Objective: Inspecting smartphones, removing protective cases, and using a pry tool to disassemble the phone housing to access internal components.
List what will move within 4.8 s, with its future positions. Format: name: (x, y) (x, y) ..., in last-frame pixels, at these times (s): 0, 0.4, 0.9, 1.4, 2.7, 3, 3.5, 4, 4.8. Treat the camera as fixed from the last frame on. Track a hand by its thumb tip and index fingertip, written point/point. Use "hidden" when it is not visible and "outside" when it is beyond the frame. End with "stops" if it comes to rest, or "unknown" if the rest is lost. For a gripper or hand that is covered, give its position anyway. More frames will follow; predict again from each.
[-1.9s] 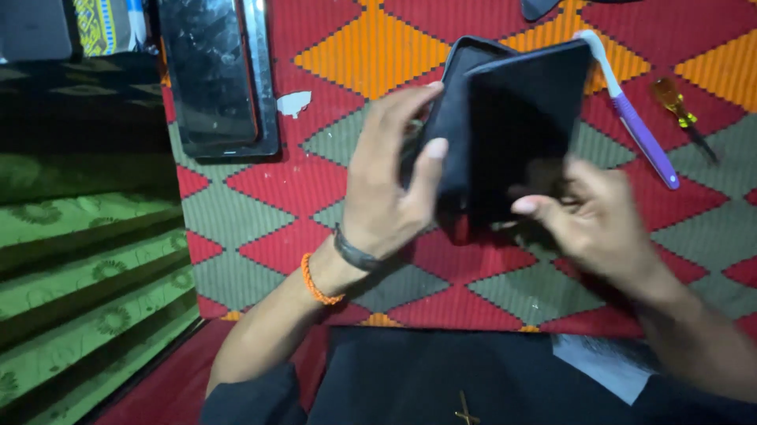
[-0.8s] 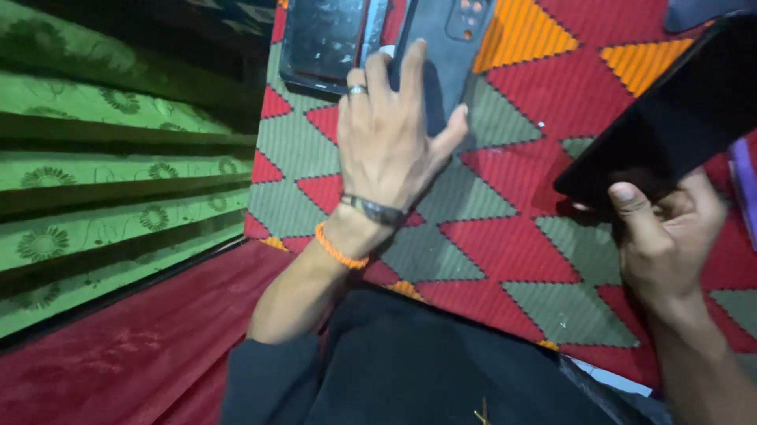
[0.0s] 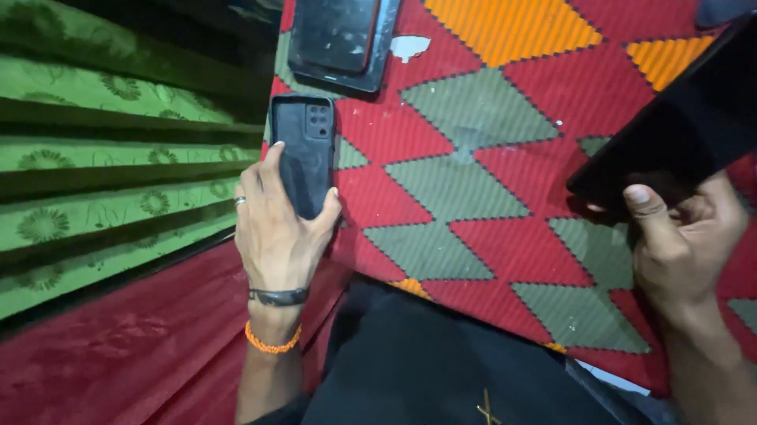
dark protective phone case: (304, 153) (304, 145) (432, 80) hidden outside stops
black Samsung smartphone: (674, 130) (678, 130) (683, 117) (710, 125) (613, 141) stops
left hand: (331, 194)/(280, 146) (326, 191)/(284, 142) (445, 144)/(403, 71) unknown
right hand: (634, 182)/(659, 164) (632, 181)/(658, 171) (633, 182)/(657, 164) (633, 188)/(660, 186) (613, 183)/(585, 196) (625, 187)/(598, 208) (642, 174)/(610, 177) (631, 179)/(612, 201) (622, 177)/(629, 214)

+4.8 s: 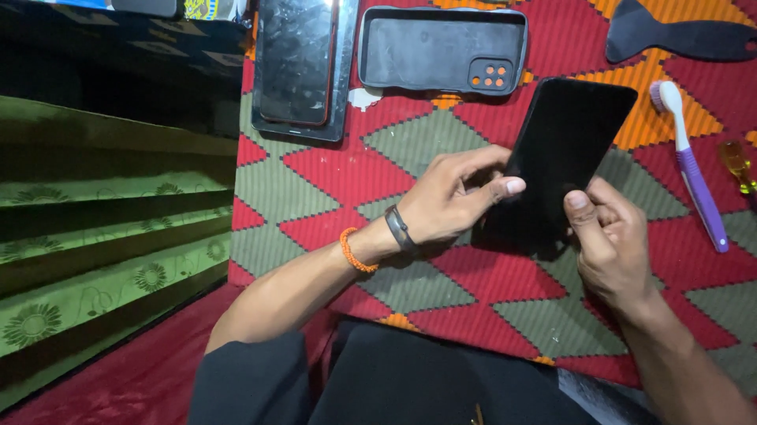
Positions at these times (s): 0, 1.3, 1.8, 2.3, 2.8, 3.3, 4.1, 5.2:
black Samsung smartphone: (556, 163) (567, 154) (574, 155) (540, 181) (546, 195) (542, 192) (545, 193) (563, 155)
left hand: (521, 183)/(508, 189) (526, 203)/(502, 197) (531, 199)/(510, 188) (518, 186)/(519, 178) (527, 191)/(528, 185) (522, 185)/(530, 178) (512, 188)/(529, 181) (524, 205)/(518, 194)
right hand: (570, 193)/(582, 225) (562, 202)/(556, 180) (553, 209)/(561, 199) (555, 211)/(546, 197) (566, 212)/(548, 220) (567, 205)/(559, 236) (574, 194)/(557, 229) (550, 225)/(541, 210)

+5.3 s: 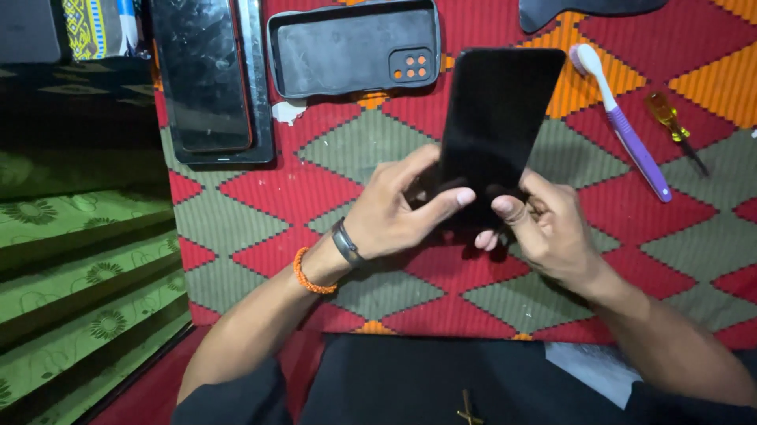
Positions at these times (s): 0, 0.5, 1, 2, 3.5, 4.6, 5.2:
black Samsung smartphone: (494, 136) (525, 121) (491, 131) (473, 190) (448, 199) (429, 176) (425, 166)
black plastic pry tool: (582, 7) (582, 7) (582, 7) (582, 7) (559, 17) (531, 172) (512, 178)
left hand: (466, 196)/(459, 179) (482, 219)/(456, 222) (461, 188)/(461, 195) (462, 195)/(447, 203) (463, 193)/(461, 148) (451, 177)/(432, 131) (445, 171)/(426, 128)
right hand: (499, 204)/(488, 200) (510, 201)/(500, 193) (492, 207)/(487, 217) (501, 217)/(483, 198) (588, 20)/outside (525, 190)/(527, 170) (508, 200)/(508, 181)

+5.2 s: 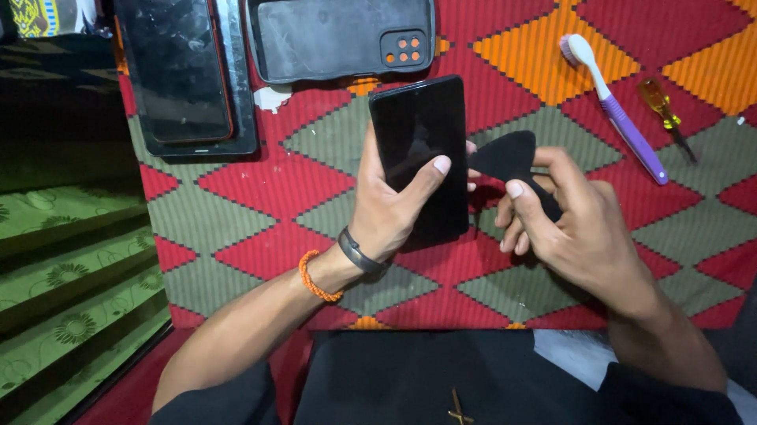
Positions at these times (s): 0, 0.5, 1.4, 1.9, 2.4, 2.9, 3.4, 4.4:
black Samsung smartphone: (423, 156) (421, 154) (419, 153) (417, 155) (409, 154) (408, 152) (397, 144) (404, 160)
black plastic pry tool: (516, 168) (513, 171) (510, 174) (503, 183) (495, 215) (498, 209) (497, 220) (466, 249)
left hand: (445, 161)/(423, 116) (443, 160)/(417, 111) (439, 157)/(414, 109) (442, 157)/(417, 111) (422, 144)/(431, 124) (416, 141)/(424, 119) (402, 134)/(432, 102) (411, 166)/(360, 86)
right hand: (507, 190)/(507, 170) (508, 194)/(504, 175) (504, 196)/(501, 177) (496, 208)/(492, 179) (484, 241)/(476, 225) (496, 248)/(476, 209) (492, 242)/(477, 215) (461, 242)/(488, 224)

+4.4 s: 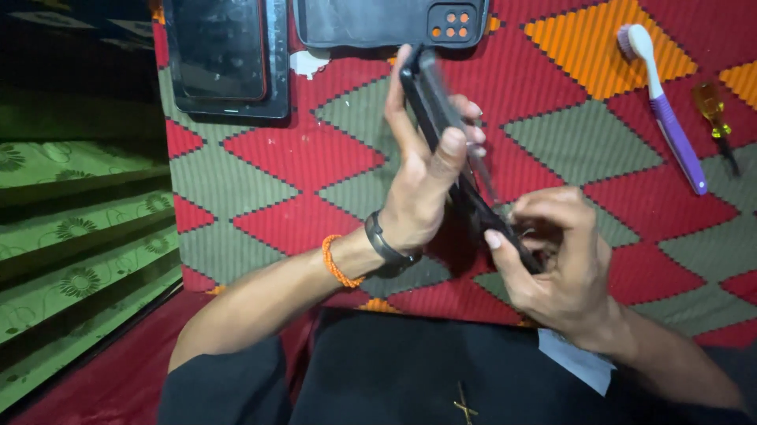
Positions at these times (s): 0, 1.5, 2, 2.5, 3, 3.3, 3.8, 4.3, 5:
black Samsung smartphone: (440, 139) (491, 172) (491, 172) (491, 172) (503, 165) (494, 155) (470, 116) (471, 117) (460, 108)
black plastic pry tool: (503, 234) (589, 160) (588, 153) (584, 150) (676, 123) (711, 119) (599, 137) (569, 145) (535, 171)
copper-backed phone screen panel: (455, 128) (551, 94) (264, 184) (229, 192) stops
phone back cover with grey inside: hidden hidden hidden hidden hidden hidden (484, 118) (482, 117) (470, 105)
left hand: (456, 141)/(405, 56) (484, 145)/(499, 123) (233, 199)/(236, 177) (210, 210)/(179, 184) (539, 227)/(494, 136) (505, 214)/(490, 125) (504, 123)/(514, 96) (503, 123)/(509, 113) (484, 102)/(503, 77)
right hand: (490, 229)/(523, 212) (593, 178)/(610, 163) (590, 174)/(603, 158) (590, 172)/(607, 149) (669, 144)/(686, 132) (698, 145)/(709, 133) (597, 164)/(600, 144) (570, 168)/(566, 149) (537, 189)/(527, 190)

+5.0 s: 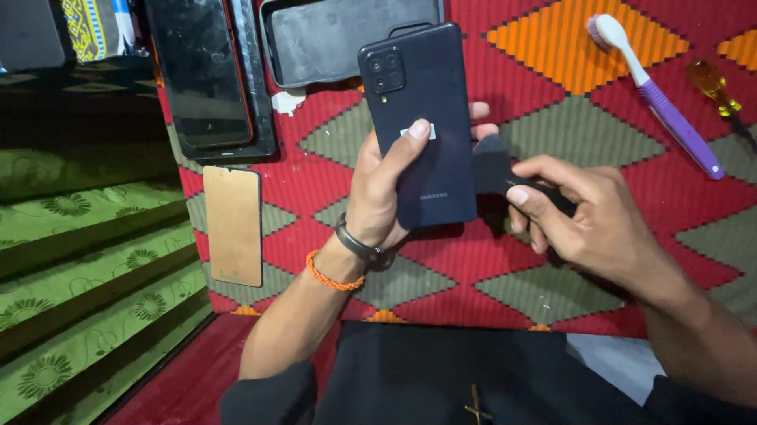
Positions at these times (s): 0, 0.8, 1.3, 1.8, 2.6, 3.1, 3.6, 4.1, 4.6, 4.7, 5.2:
black Samsung smartphone: (421, 126) (401, 124) (388, 128) (369, 140) (374, 144) (415, 144) (464, 157) (471, 170) stops
black plastic pry tool: (509, 177) (485, 213) (459, 229) (458, 243) (476, 242) (520, 237) (653, 106) (619, 120) (560, 157) (566, 151) (560, 149)
phone back cover with grey inside: (421, 126) (401, 123) (389, 127) (376, 137) (392, 145) (464, 118) (595, 71) (570, 72) (380, 185) (344, 206) (328, 220)
left hand: (426, 125)/(455, 93) (397, 126)/(428, 82) (366, 130)/(419, 99) (366, 152)/(330, 105) (423, 183)/(340, 127) (424, 179)/(379, 101) (448, 162)/(422, 103) (452, 164)/(440, 114) (345, 214)/(330, 166) (312, 233)/(301, 194) (253, 237)/(200, 215)
right hand: (511, 195)/(504, 196) (474, 237)/(490, 205) (451, 244)/(460, 218) (455, 253)/(472, 238) (469, 244)/(484, 234) (501, 215)/(521, 188) (619, 125)/(677, 106) (589, 142)/(648, 125) (536, 179)/(581, 159) (544, 171)/(588, 150) (542, 167)/(574, 147)

